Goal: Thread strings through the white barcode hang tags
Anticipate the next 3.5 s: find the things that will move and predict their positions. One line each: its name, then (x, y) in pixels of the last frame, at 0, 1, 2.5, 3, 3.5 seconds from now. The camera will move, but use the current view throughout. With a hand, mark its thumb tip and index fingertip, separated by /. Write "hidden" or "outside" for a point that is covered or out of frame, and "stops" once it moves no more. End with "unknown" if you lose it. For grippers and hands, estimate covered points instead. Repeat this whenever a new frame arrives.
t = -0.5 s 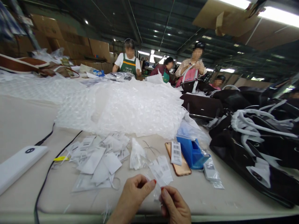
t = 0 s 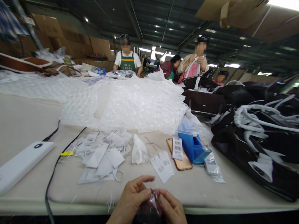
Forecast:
single clear plastic sleeve: (152, 204) (157, 223) hidden hidden hidden
left hand: (154, 188)/(154, 180) (160, 212)/(152, 220) (149, 154)/(153, 151) (153, 140)/(150, 137) (160, 143)/(160, 146)
right hand: (160, 195)/(153, 195) (156, 202)/(156, 205) unknown

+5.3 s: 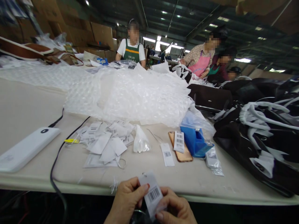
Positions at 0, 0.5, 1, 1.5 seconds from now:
single clear plastic sleeve: (150, 217) (154, 213) (155, 214) (158, 217)
white barcode hang tag with string: (153, 195) (147, 184) (150, 187) (149, 192)
left hand: (151, 183)/(149, 193) (141, 172)/(139, 181) (147, 182)/(144, 191) (146, 185)/(144, 197)
right hand: (160, 218)/(158, 215) (162, 211)/(160, 212) (162, 210)/(161, 212) (163, 205)/(159, 207)

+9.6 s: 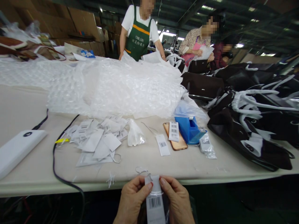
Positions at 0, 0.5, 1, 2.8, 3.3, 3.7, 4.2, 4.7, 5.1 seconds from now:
single clear plastic sleeve: (158, 203) (158, 205) (158, 206) (146, 200) (149, 201) (151, 210) (150, 211) (149, 212) (155, 217)
white barcode hang tag with string: (155, 200) (156, 204) (156, 206) (139, 199) (142, 201) (147, 210) (146, 211) (145, 211) (147, 216)
left hand: (155, 182)/(153, 185) (148, 186)/(148, 183) (146, 180)/(147, 185) (143, 176)/(139, 183) (147, 181)/(144, 185) (152, 191)/(150, 192) (151, 193)/(151, 191) (151, 195)/(150, 196) (154, 204)/(154, 205)
right hand: (160, 179)/(158, 179) (160, 183)/(158, 184) (159, 184)/(158, 186) unknown

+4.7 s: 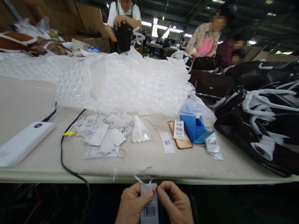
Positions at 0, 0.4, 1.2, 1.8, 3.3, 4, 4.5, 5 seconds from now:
single clear plastic sleeve: (153, 208) (160, 213) hidden hidden (156, 207) (153, 211) (160, 210) (162, 209)
white barcode hang tag with string: (149, 207) (151, 211) (153, 213) (155, 212) (152, 206) (153, 209) (158, 210) (160, 208)
left hand: (155, 191)/(154, 192) (159, 200)/(158, 201) (157, 212)/(159, 217) (158, 209)/(156, 205) unknown
right hand: (158, 189)/(158, 195) (161, 198)/(162, 201) (159, 209)/(157, 209) (161, 205)/(159, 207) (159, 191)/(161, 197) (160, 184)/(164, 191) (164, 187)/(167, 194) (166, 184)/(168, 191)

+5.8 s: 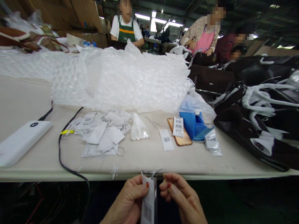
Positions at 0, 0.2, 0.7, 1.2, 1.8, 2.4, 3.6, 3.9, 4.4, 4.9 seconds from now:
single clear plastic sleeve: (153, 202) (145, 202) (144, 201) (143, 196) (146, 198) (150, 200) (148, 204) (148, 204) (147, 206) (149, 208)
white barcode hang tag with string: (148, 202) (140, 201) (141, 200) (140, 195) (142, 198) (145, 200) (144, 204) (144, 204) (143, 205) (145, 209)
left hand: (153, 187)/(152, 188) (145, 183)/(142, 187) (143, 181)/(141, 181) (141, 176)/(137, 180) (143, 178)/(139, 183) (146, 178)/(142, 184) (150, 182)/(149, 181) (150, 183)/(149, 183) (150, 184)/(149, 186) (153, 189)/(154, 192)
right hand: (168, 186)/(162, 181) (157, 197)/(152, 201) outside/(149, 208) (149, 198)/(151, 202) (147, 197)/(152, 200) (150, 189)/(154, 195) (152, 186)/(154, 192) (152, 186)/(152, 190) (151, 188)/(154, 190) (153, 189)/(155, 191)

